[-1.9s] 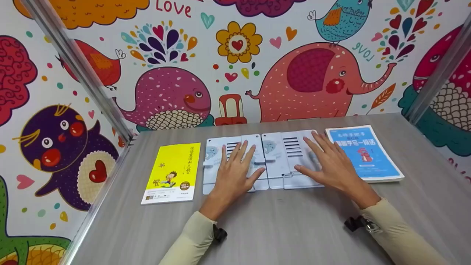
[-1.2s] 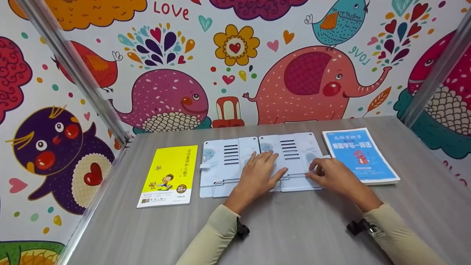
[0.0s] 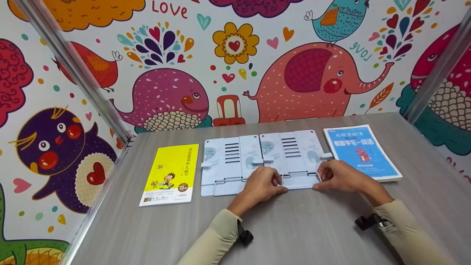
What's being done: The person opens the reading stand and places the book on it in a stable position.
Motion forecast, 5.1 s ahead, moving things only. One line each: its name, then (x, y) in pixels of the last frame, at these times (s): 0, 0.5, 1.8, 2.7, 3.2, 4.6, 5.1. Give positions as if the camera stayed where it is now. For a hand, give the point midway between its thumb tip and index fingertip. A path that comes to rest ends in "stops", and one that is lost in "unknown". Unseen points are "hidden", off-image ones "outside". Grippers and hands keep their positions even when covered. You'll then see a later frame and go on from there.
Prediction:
left hand: (283, 192) (284, 192) (265, 161) (269, 163) (270, 161) (265, 157) (265, 150)
right hand: (317, 188) (318, 190) (323, 156) (323, 159) (324, 159) (326, 155) (331, 150)

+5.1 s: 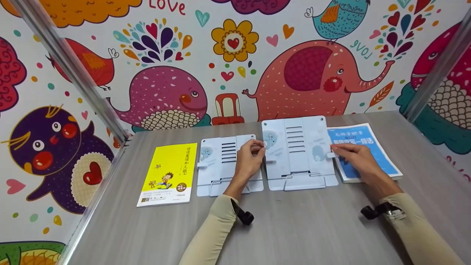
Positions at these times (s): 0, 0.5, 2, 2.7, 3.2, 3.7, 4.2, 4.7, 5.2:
pale blue folding reading stand: (297, 151) (299, 149) (296, 147) (292, 148) (289, 149) (285, 153) (282, 156) stops
left hand: (264, 150) (265, 145) (259, 143) (257, 147) (258, 147) (262, 145) (258, 132) (285, 150) (285, 157)
right hand: (331, 149) (334, 149) (328, 151) (327, 159) (323, 167) (310, 177) (298, 180) (303, 169) (304, 173)

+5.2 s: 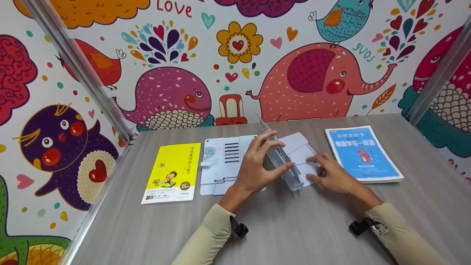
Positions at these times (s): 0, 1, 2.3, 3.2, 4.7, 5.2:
pale blue folding reading stand: (285, 157) (284, 155) (289, 152) (298, 149) stops
left hand: (287, 157) (280, 152) (284, 149) (296, 161) (276, 166) (280, 170)
right hand: (306, 174) (302, 176) (307, 166) (303, 169) (290, 170) (294, 169)

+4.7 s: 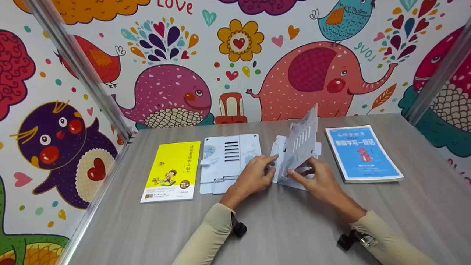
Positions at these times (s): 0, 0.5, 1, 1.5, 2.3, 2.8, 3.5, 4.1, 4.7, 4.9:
pale blue folding reading stand: (300, 149) (301, 148) (304, 145) (305, 145) (304, 145) (304, 145) (305, 142) (304, 141) (301, 139) (301, 138)
left hand: (276, 165) (280, 169) (292, 177) (297, 177) (282, 167) (280, 167) (285, 170) (289, 179) stops
right hand: (290, 169) (294, 168) (311, 164) (321, 159) (332, 150) (341, 151) (337, 154) (341, 150) (334, 153) (333, 153)

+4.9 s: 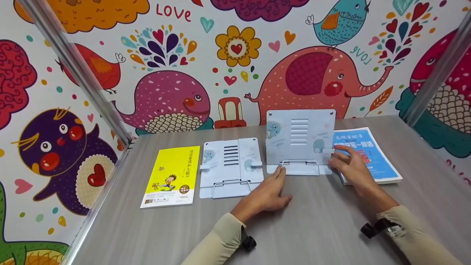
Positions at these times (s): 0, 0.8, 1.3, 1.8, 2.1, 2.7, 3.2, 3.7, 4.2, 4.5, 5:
blue paperback book: (363, 155) (361, 155) (360, 155) (359, 162) (361, 163) (364, 151) (359, 143) (345, 134) (329, 130) (318, 131) (313, 135)
left hand: (288, 184) (309, 191) (342, 187) (344, 178) (347, 173) (348, 163) (337, 158) (318, 154) (300, 148) (288, 146) (284, 148)
right hand: (332, 155) (374, 150) (369, 153) (369, 156) (371, 157) (375, 146) (376, 141) (368, 136) (354, 136) (340, 140) (334, 141)

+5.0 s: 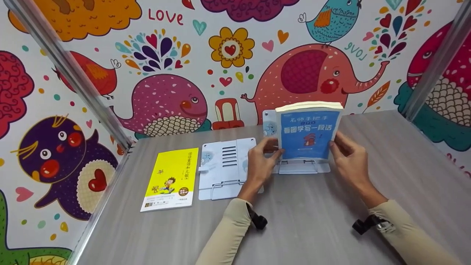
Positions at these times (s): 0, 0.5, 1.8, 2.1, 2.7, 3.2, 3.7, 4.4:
pale blue folding reading stand: (271, 130) (271, 130) (270, 132) (270, 132) (276, 132) (281, 132) stops
right hand: (331, 139) (324, 146) (323, 151) (323, 152) (329, 151) (334, 152) (335, 152) (338, 136)

